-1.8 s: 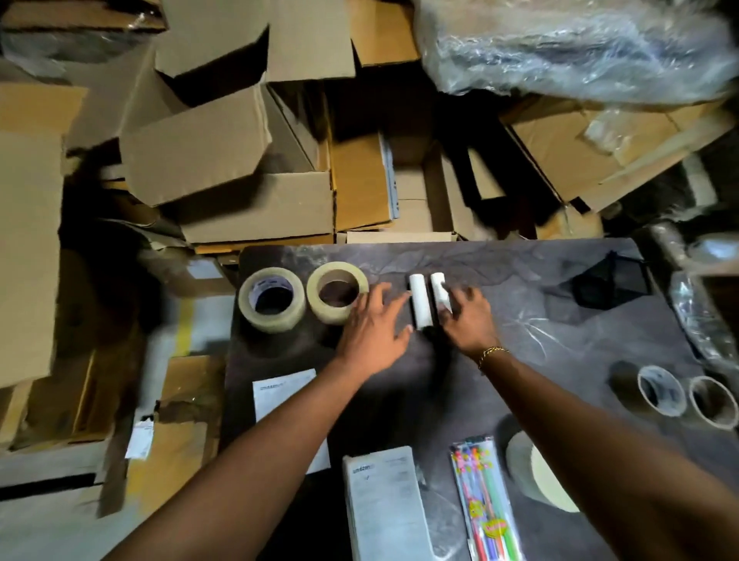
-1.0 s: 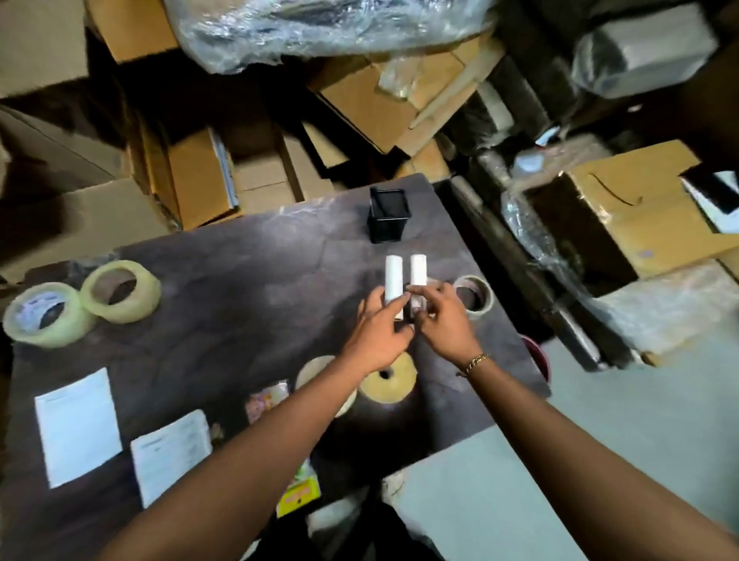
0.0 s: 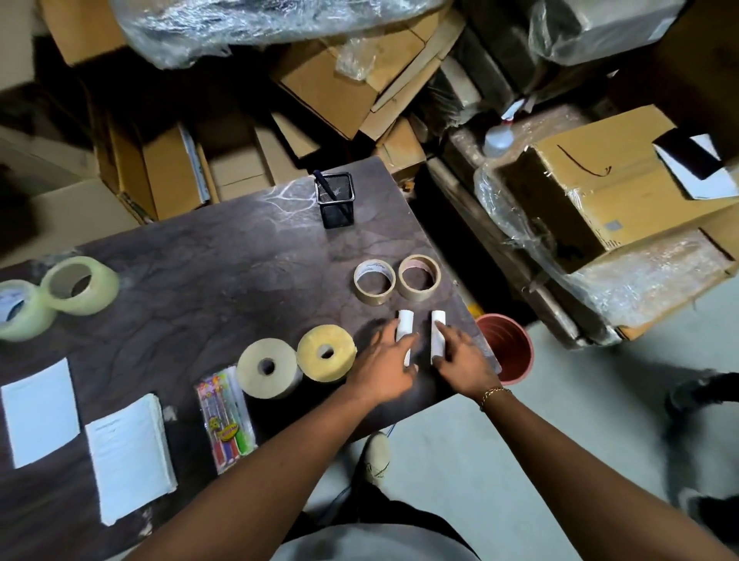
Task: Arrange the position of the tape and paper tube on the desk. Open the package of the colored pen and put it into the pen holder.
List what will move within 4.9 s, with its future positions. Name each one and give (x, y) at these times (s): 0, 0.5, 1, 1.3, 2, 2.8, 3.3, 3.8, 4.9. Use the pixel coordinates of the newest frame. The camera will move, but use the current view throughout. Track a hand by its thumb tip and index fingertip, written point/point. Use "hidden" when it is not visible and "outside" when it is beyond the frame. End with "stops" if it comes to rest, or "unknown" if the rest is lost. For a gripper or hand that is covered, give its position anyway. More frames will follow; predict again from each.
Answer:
white label roll: (268, 367) (268, 367) (271, 367) (232, 333) (162, 251) (154, 255) stops
yellow label roll: (327, 353) (327, 353) (321, 354) (293, 312) (203, 233) stops
pen package with yellow header: (226, 421) (226, 421) (226, 421) (226, 421) (226, 421) (226, 421) (228, 424) (225, 427) (203, 349)
bunch of colored pens: (225, 419) (225, 419) (225, 419) (225, 419) (225, 419) (225, 419) (221, 417) (219, 418) (197, 348)
left hand: (414, 366)/(417, 335) (296, 351)/(289, 331) (290, 393)/(263, 343) (249, 354)/(216, 308) (178, 267)/(149, 232) (134, 400)/(109, 381) (202, 443)/(207, 420) (212, 437)/(211, 429) (190, 362)/(198, 346)
right hand: (437, 360)/(437, 324) (359, 356)/(358, 319) (316, 386)/(313, 331) (281, 339)/(292, 291) (193, 255)/(201, 216) (205, 372)/(205, 340) (231, 431)/(245, 416) (229, 452)/(235, 434) (204, 377)/(220, 357)

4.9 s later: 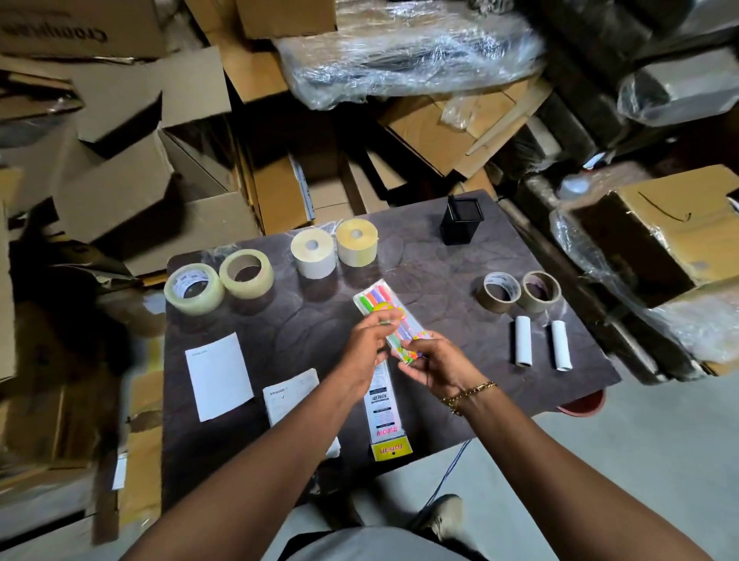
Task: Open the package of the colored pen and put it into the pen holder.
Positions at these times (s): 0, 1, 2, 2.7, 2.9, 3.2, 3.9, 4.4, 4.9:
pen package with yellow header: (393, 324) (435, 268) (418, 190) (403, 194) (411, 207) (416, 228) (455, 298) (475, 317) (475, 317)
bunch of colored pens: (390, 322) (451, 291) (431, 246) (422, 270) (429, 276) (432, 297) (541, 340) (519, 318) (503, 319)
left hand: (398, 329)/(406, 316) (449, 290)/(451, 257) (424, 221)/(444, 177) (409, 217)/(422, 180) (416, 225)/(431, 191) (420, 244)/(436, 214) (456, 304)/(469, 285) (482, 274)/(484, 273) (490, 258)/(493, 277)
right hand: (402, 345)/(405, 332) (475, 309)/(463, 316) (421, 258)/(417, 252) (424, 267)/(411, 259) (419, 257)/(409, 256) (422, 271)/(414, 276) (538, 338)/(536, 347) (513, 316)/(513, 320) (476, 299)/(484, 303)

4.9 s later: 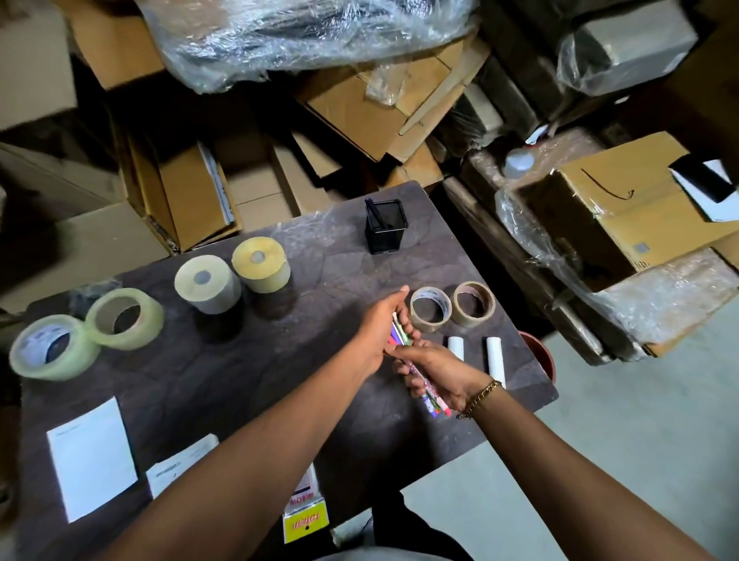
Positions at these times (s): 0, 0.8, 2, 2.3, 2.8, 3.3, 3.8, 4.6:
pen package with yellow header: (303, 497) (303, 497) (303, 497) (303, 497) (282, 472) (271, 416) (263, 345) (270, 293)
bunch of colored pens: (417, 370) (420, 270) (375, 221) stops
left hand: (404, 290)/(405, 318) (409, 295)/(408, 296) (334, 303)/(331, 291) (289, 415)/(288, 412) (286, 482)/(290, 460) (275, 408)/(292, 421) (295, 366)/(304, 341) (289, 337)/(307, 309)
right hand: (386, 348)/(395, 353) (407, 265)/(412, 277) (377, 275)/(380, 272) (323, 438)/(326, 431) (296, 481)/(297, 471) (312, 419)/(312, 399) (299, 382)/(303, 374) (308, 388)/(293, 368)

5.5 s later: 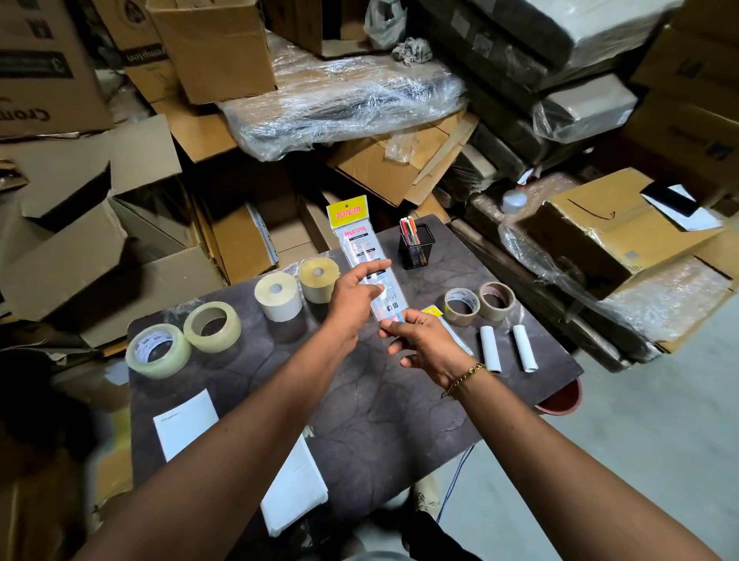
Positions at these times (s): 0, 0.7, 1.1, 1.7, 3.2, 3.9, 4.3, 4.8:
pen package with yellow header: (367, 259) (369, 271) (373, 272) (376, 275) (429, 337) stops
bunch of colored pens: hidden (422, 345) (415, 343) (421, 356) (466, 343) (433, 341) (434, 278) (436, 240)
left hand: (379, 291)/(391, 264) (377, 285)/(381, 259) (384, 290)/(390, 262) (387, 294)/(394, 266) (426, 299)/(432, 304) (427, 275)/(432, 291) (436, 228)/(443, 247) (432, 194)/(445, 205)
right hand: (382, 320)/(383, 322) (401, 330)/(395, 332) (398, 328)/(393, 331) (403, 330)/(397, 337) (461, 340)/(459, 345) (413, 326)/(413, 331) (426, 275)/(428, 291) (422, 248)/(428, 247)

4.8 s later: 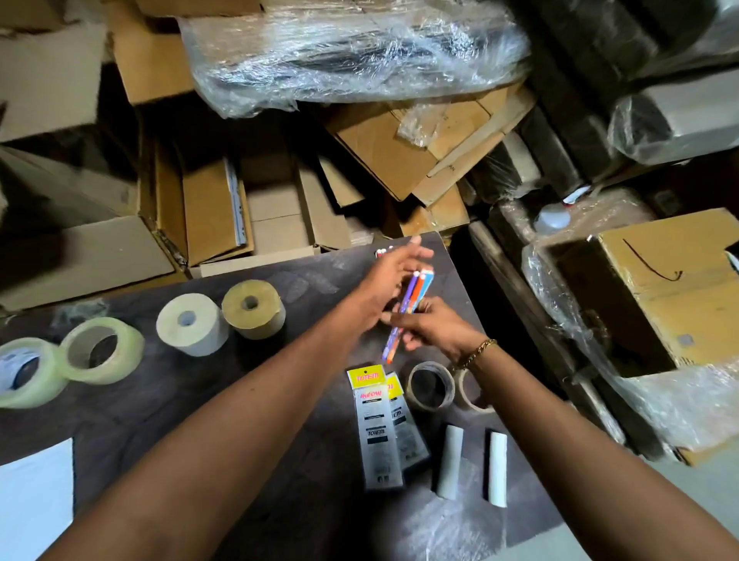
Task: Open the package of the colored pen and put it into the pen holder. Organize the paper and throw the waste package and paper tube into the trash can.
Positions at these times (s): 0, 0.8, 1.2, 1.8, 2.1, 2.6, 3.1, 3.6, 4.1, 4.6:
bunch of colored pens: (408, 312) (395, 264) stops
stack of printed paper: outside outside outside outside outside (125, 560) (77, 531) (22, 516) (92, 506) (95, 490)
left hand: (416, 242)/(431, 264) (363, 275)/(370, 284) (310, 330)/(311, 337) (87, 551)/(91, 555) outside outside/(113, 535) (58, 555)/(57, 527) outside (62, 542)/(55, 496) (71, 519)/(77, 492)
right hand: (384, 319)/(392, 320) (394, 283)/(409, 265) (371, 325)/(377, 318) outside/(175, 559) outside outside/(150, 531) (107, 555)/(118, 520) (49, 522)/(70, 489) (116, 527)/(132, 484) (123, 502)/(144, 469)

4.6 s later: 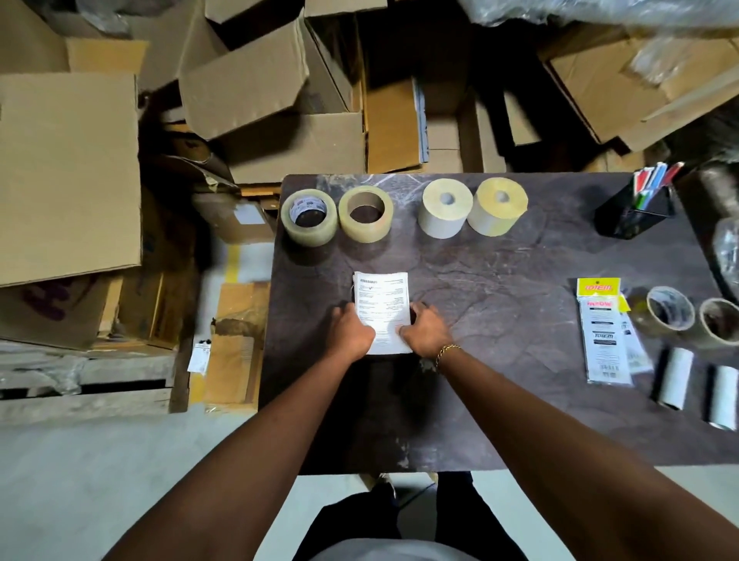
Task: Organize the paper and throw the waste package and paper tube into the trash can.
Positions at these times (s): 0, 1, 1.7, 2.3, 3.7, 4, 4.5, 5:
white paper tube: (676, 377) (676, 377) (676, 377) (676, 377) (676, 377) (676, 377) (680, 372) outside
white paper tube: (724, 397) (724, 397) (724, 397) (724, 397) (724, 397) (724, 397) (727, 393) outside
pen package with yellow header: (636, 340) (636, 340) (615, 330) (646, 316) (666, 408) (666, 408) (666, 408) hidden
pen package with yellow header: (603, 331) (603, 331) (582, 325) (593, 302) (638, 406) (638, 406) (638, 406) hidden
left hand: (365, 329)/(355, 314) (456, 320)/(434, 289) (629, 357)/(625, 346) (658, 347)/(645, 321) outside outside (718, 390)/(709, 357) outside
right hand: (398, 328)/(402, 312) (528, 355)/(533, 335) (623, 362)/(626, 341) (687, 351)/(700, 327) (738, 438)/(731, 428) outside (732, 394)/outside outside

